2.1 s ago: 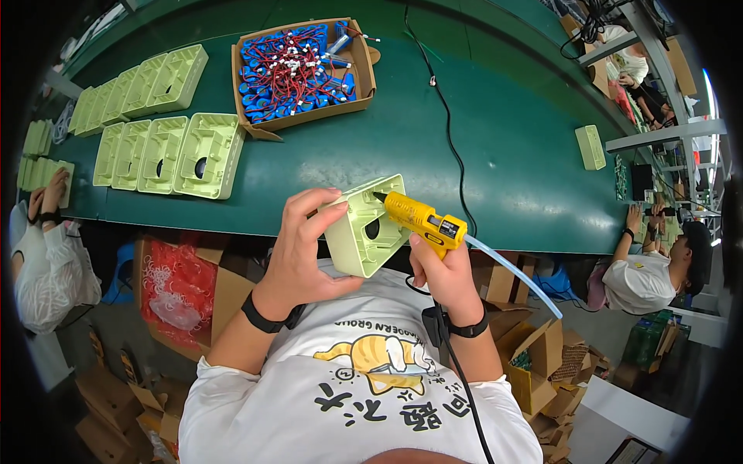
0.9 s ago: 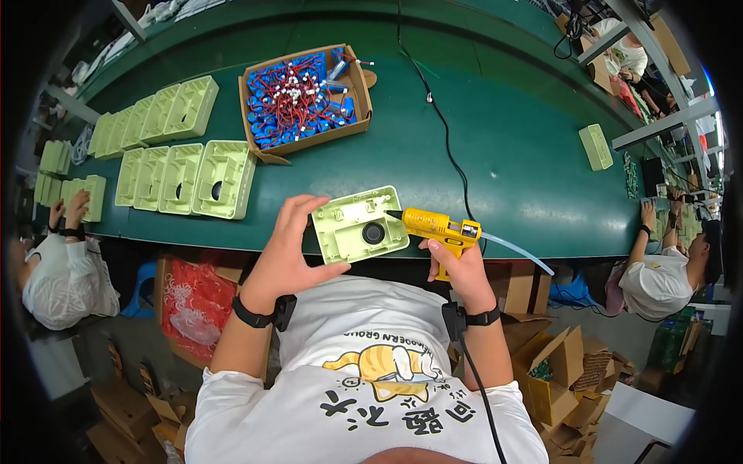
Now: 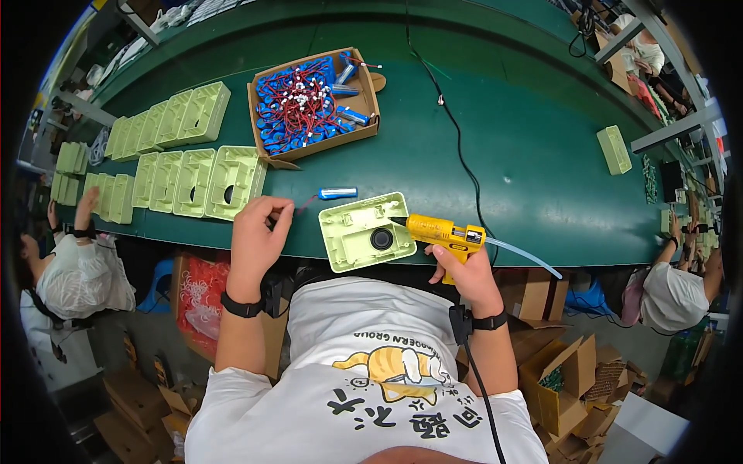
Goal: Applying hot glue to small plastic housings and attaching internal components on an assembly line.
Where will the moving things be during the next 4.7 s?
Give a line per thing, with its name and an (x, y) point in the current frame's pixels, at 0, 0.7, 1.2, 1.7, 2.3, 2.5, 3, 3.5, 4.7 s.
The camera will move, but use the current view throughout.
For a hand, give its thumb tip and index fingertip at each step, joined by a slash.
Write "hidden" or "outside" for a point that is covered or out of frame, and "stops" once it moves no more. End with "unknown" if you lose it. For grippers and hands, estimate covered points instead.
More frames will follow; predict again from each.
yellow hot glue gun: (443, 233) (444, 232) (446, 234) (439, 237) (427, 241) (433, 243) (437, 245) (436, 250) (403, 246)
light green plastic housing: (366, 232) (366, 232) (366, 232) (371, 231) (370, 232) (373, 237) (378, 239) stops
blue battery with wire: (338, 193) (327, 193) (371, 217) (375, 215) (388, 214) (390, 219) (387, 225) (382, 227) (401, 222)
left hand: (290, 207)/(289, 201) (318, 211)/(314, 197) (356, 228)/(350, 219) (358, 214)/(357, 201) (375, 214)/(362, 207) (377, 222)/(362, 215) (377, 222)/(362, 214) (357, 232)/(366, 210) (348, 240)/(369, 211)
right hand: (434, 248)/(429, 235) (435, 247)/(430, 235) (436, 249)/(431, 235) (428, 254)/(426, 246) (416, 254)/(419, 248) (420, 257)/(424, 250) (420, 256)/(423, 245) (424, 262)/(429, 253) (395, 262)/(401, 252)

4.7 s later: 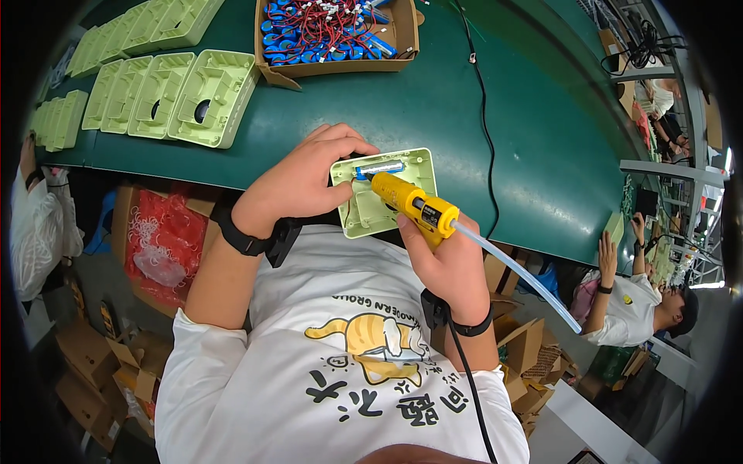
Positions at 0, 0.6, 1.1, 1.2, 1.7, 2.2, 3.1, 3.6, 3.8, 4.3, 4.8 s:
yellow hot glue gun: (412, 204) (408, 197) (420, 208) (444, 218) (473, 265) (494, 224) (505, 195) (475, 173) (481, 172) stops
light green plastic housing: (381, 193) (383, 192) (374, 189) (364, 192) (481, 175) (604, 191) stops
light green plastic housing: (214, 99) (214, 99) (214, 99) (214, 99) (214, 99) (214, 99) (228, 101) (242, 128) (330, 126) (392, 121) (381, 118)
light green plastic housing: (161, 95) (161, 95) (161, 95) (161, 95) (161, 95) (161, 95) (180, 79) (207, 203) (294, 207) (373, 196) (367, 190)
blue battery with wire: (380, 169) (382, 168) (360, 170) (343, 172) (467, 154) (599, 177) stops
left hand: (343, 185)/(375, 155) (345, 186)/(373, 156) (323, 176)/(348, 157) (311, 176)/(339, 160) (475, 164)/(490, 158) (333, 121)/(342, 114) (178, 112)/(189, 106) (195, 158)/(201, 151) (271, 166)/(273, 156) (350, 155)/(347, 140) (327, 149)/(329, 141)
right hand: (401, 220)/(407, 210) (395, 215)/(404, 203) (414, 229)/(414, 208) (434, 240)/(429, 219) (461, 286)/(453, 258) (487, 236)/(469, 232) (485, 198)/(474, 192) (464, 183)/(461, 165) (468, 182)/(465, 164) (474, 176)/(469, 159) (470, 177)/(463, 161)

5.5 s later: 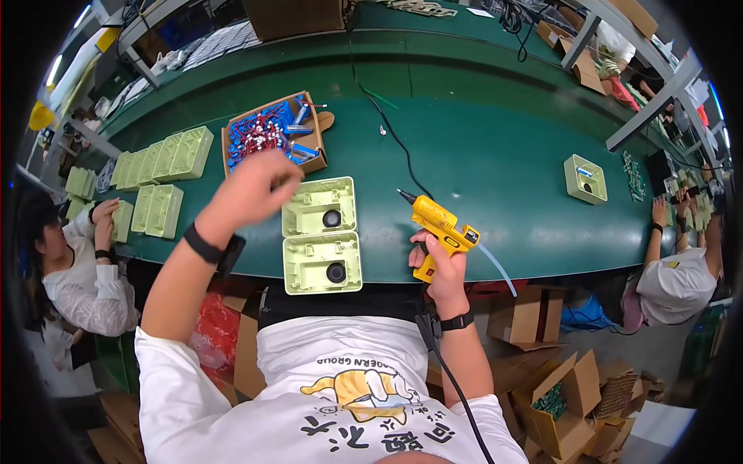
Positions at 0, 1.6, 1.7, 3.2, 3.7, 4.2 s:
yellow hot glue gun: (441, 226) (443, 217) (442, 215) (432, 219) (443, 232) (351, 261)
blue battery with wire: hidden (249, 303) (251, 294) (267, 319) (247, 228) (244, 237)
left hand: (291, 187)/(298, 175) (267, 308)/(258, 311) (270, 302)/(264, 304) (279, 321)/(273, 312) (246, 231)/(244, 212) (246, 224)/(243, 211)
right hand: (428, 238)/(419, 233) (431, 225)/(423, 218) (431, 223)/(422, 217) (421, 231)/(416, 219) (430, 242)/(421, 239) (345, 276)/(348, 266)

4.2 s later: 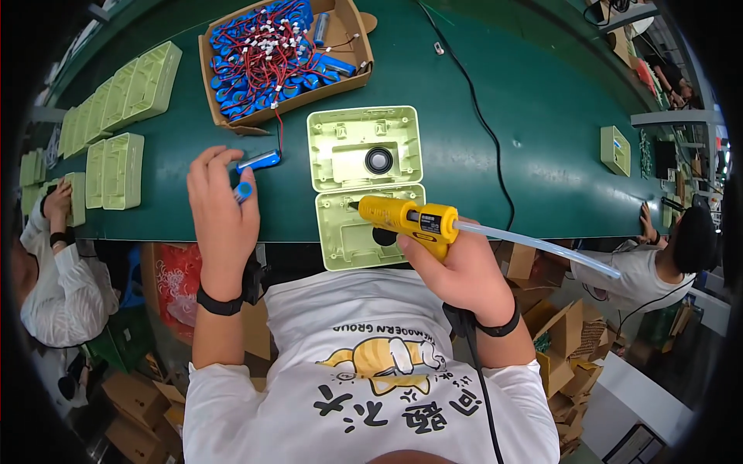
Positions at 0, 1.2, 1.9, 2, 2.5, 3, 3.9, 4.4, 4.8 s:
yellow hot glue gun: (409, 220) (439, 243) (437, 246) (440, 246) (442, 248) (443, 253) (431, 251) (451, 250) (465, 250)
light green plastic housing: (369, 229) (369, 229) (369, 229) (369, 229) (369, 229) (369, 229) (379, 227) (387, 236) (396, 229)
blue battery with wire: (243, 191) (279, 213) (261, 203) (260, 205) (362, 207) (380, 203) (374, 203) (377, 212) (390, 206)
left hand: (242, 170)/(238, 153) (269, 220)/(270, 207) (250, 215)/(246, 203) (250, 216)/(245, 204) (345, 222)/(340, 204) (371, 213)/(360, 204) (351, 279)/(371, 212) (372, 284)/(374, 222) (374, 272)/(385, 217)
right hand: (405, 242)/(402, 225) (436, 261)/(443, 256) (435, 263)/(439, 259) (437, 264)/(441, 260) (436, 265)/(439, 262) (436, 269)/(438, 262) (424, 265)/(430, 258) (437, 263)/(441, 257) (450, 264)/(456, 257)

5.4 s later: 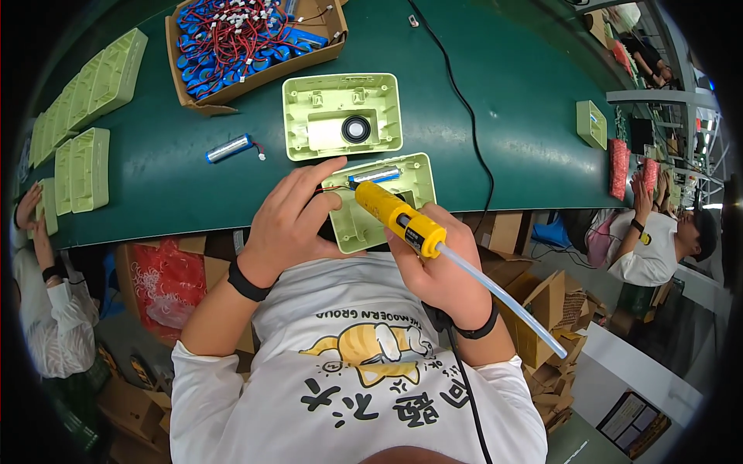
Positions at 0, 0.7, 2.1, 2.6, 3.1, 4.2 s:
yellow hot glue gun: (398, 218) (406, 227) (516, 226) (485, 139) (467, 146) (426, 169)
light green plastic housing: (342, 116) (342, 116) (342, 116) (313, 104) (333, 174) (386, 181)
light green plastic housing: (378, 202) (381, 208) (577, 119) stops
blue battery with wire: (374, 176) (376, 183) (579, 111) stops
left hand: (358, 244)/(332, 204) (357, 246)/(330, 210) (447, 141)/(482, 105) (283, 156)/(289, 131) (322, 224)/(321, 216) (236, 160)/(228, 141)
right hand: (395, 239)/(398, 230) (398, 242)/(406, 238) (511, 237)/(493, 220) (479, 149)/(463, 132) (461, 157)/(445, 134) (419, 192)/(412, 189)

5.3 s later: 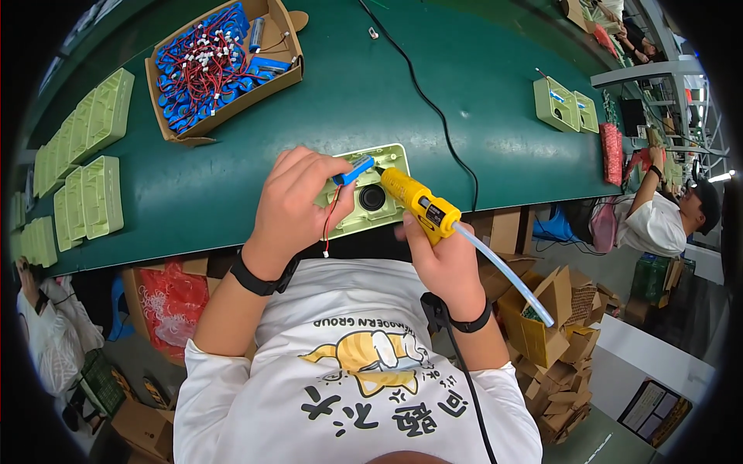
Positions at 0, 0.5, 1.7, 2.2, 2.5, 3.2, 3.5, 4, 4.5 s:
yellow hot glue gun: (419, 203) (427, 199) (419, 204) (426, 211) (431, 208) (385, 197) (412, 193) (397, 204) (407, 204)
light green plastic housing: (362, 191) (362, 191) (355, 191) (356, 197) (358, 196) (345, 188) (376, 191) stops
blue battery with wire: (354, 171) (362, 168) (364, 170) (363, 176) (375, 178) (376, 170) (374, 170) stops
left hand: (348, 180)/(346, 170) (347, 181)/(349, 164) (341, 210)/(335, 178) (342, 237)/(338, 192) (344, 244)/(347, 186) (334, 232)/(332, 184) (354, 227)/(338, 195) stops
right hand: (405, 216)/(408, 211) (415, 215)/(410, 206) (406, 222)/(405, 206) (416, 222)/(407, 210) (418, 222)/(413, 201) (376, 218)/(374, 201) (400, 210)/(396, 197) (386, 222)/(387, 211) (394, 224)/(391, 220)

